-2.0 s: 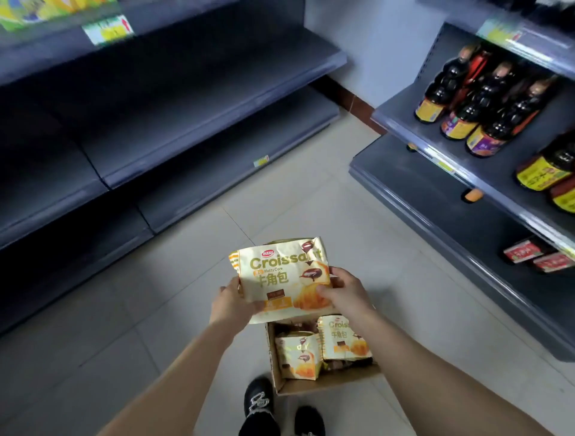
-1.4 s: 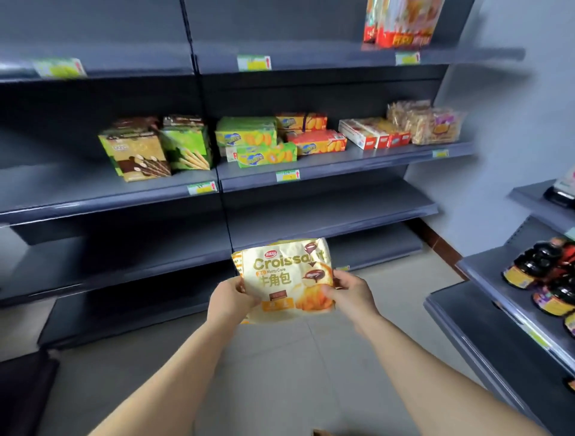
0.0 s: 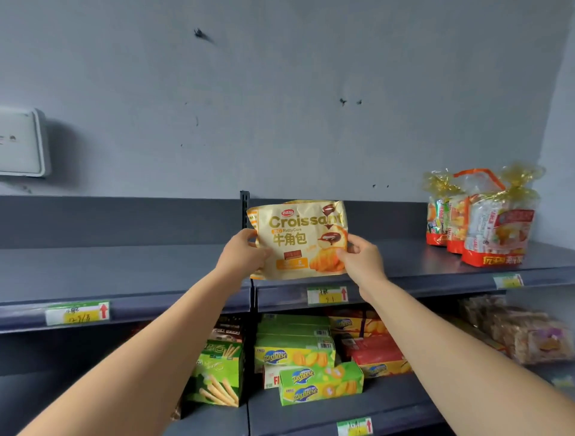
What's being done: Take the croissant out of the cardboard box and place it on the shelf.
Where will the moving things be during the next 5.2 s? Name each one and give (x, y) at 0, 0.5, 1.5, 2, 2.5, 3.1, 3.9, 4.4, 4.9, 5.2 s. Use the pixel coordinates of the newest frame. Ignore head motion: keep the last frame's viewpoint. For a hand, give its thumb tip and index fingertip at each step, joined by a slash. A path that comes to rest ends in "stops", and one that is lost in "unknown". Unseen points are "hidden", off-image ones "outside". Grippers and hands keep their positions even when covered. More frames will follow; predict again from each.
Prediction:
cream croissant packet: (299, 239) (302, 226) stops
left hand: (270, 248)/(262, 233) (280, 229)/(276, 220) (289, 234)/(281, 223) (288, 238)/(287, 231) (291, 245)/(284, 237) (305, 262)/(303, 252) outside outside unknown
right hand: (340, 248)/(340, 233) (329, 231)/(327, 223) (325, 232)/(327, 224) (328, 236)/(331, 228) (331, 241)/(334, 235) (366, 268)/(364, 262) outside unknown

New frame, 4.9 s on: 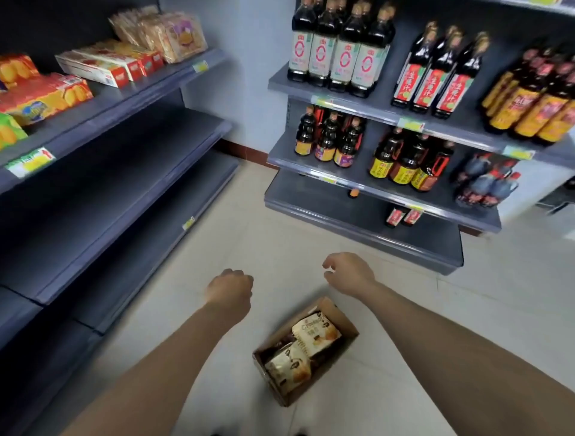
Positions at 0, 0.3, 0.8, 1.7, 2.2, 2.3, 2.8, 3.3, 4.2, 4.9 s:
cream croissant packet: (316, 333) (316, 333) (316, 333) (317, 331) (322, 315) (320, 307) (284, 260) (192, 216) outside outside
left hand: (247, 284)/(246, 281) (280, 305)/(282, 303) (297, 315)/(298, 316) (315, 339)/(306, 334) (317, 322)/(304, 313) (313, 313)/(300, 305) (274, 268)/(256, 263) (172, 227)/(153, 227) outside outside
right hand: (327, 268)/(323, 263) (346, 294)/(342, 294) (344, 305)/(342, 308) (327, 328)/(334, 334) (338, 313)/(341, 317) (336, 305)/(339, 308) (307, 255)/(306, 257) (226, 202)/(229, 207) outside outside

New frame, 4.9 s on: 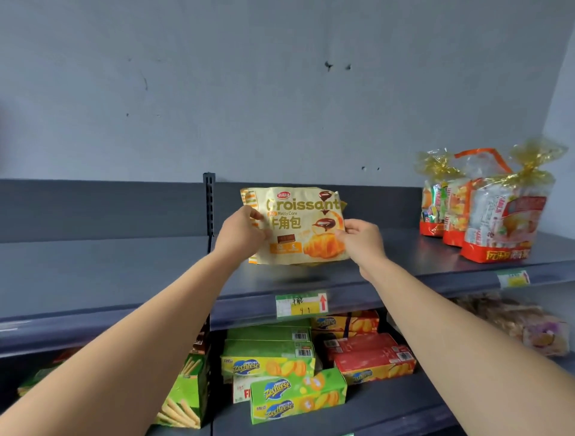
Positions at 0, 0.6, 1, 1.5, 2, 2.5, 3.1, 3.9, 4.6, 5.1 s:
left hand: (271, 228)/(262, 217) (274, 234)/(263, 215) (276, 236)/(260, 216) (273, 244)/(256, 223) (274, 250)/(263, 242) (292, 267)/(290, 260) outside/(338, 430) unknown
right hand: (338, 228)/(334, 224) (329, 227)/(325, 217) (328, 226)/(325, 215) (327, 230)/(330, 215) (337, 238)/(336, 234) (382, 270)/(377, 268) outside unknown

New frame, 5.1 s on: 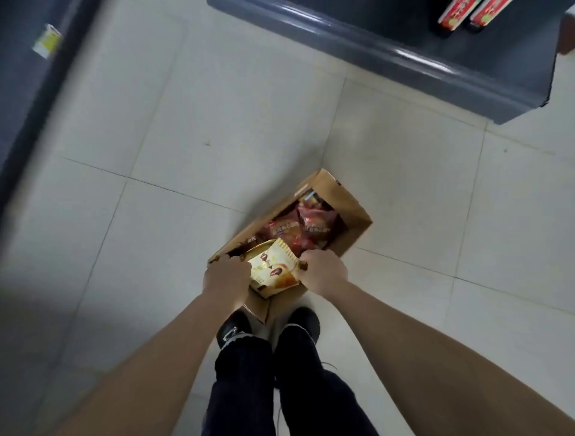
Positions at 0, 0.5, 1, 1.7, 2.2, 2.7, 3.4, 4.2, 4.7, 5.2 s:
cream croissant packet: (272, 267) (270, 268) (272, 273) (34, 176) hidden hidden hidden hidden hidden hidden
left hand: (241, 277)/(244, 273) (252, 285)/(253, 265) (247, 277)/(218, 234) outside unknown
right hand: (292, 267)/(299, 264) (271, 270)/(285, 250) (284, 274)/(288, 262) (77, 89)/(163, 79) unknown

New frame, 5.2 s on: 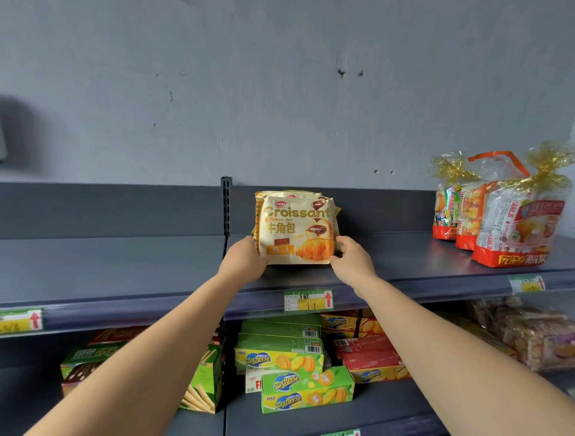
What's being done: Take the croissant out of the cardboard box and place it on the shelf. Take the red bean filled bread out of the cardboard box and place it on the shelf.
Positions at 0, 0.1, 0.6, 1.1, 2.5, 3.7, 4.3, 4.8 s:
left hand: (267, 251)/(258, 249) (263, 254)/(256, 256) (285, 294)/(276, 308) outside unknown
right hand: (331, 255)/(337, 235) (333, 257)/(338, 238) (366, 308)/(371, 290) outside unknown

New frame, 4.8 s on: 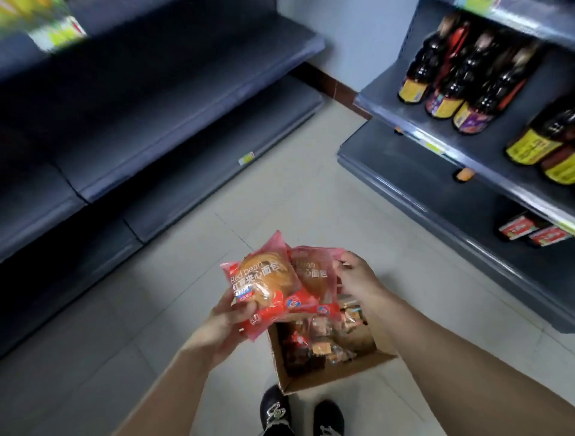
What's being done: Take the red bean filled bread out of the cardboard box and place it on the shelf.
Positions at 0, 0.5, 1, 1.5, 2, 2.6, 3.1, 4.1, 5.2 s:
red bean bread packet: (267, 284) outside hidden hidden hidden hidden hidden hidden hidden
red bean bread packet: (314, 280) (138, 197) hidden hidden hidden hidden hidden hidden hidden
left hand: (265, 311)/(258, 292) (23, 270)/(57, 223) unknown
right hand: (334, 262)/(329, 263) (131, 208)/(149, 169) outside unknown

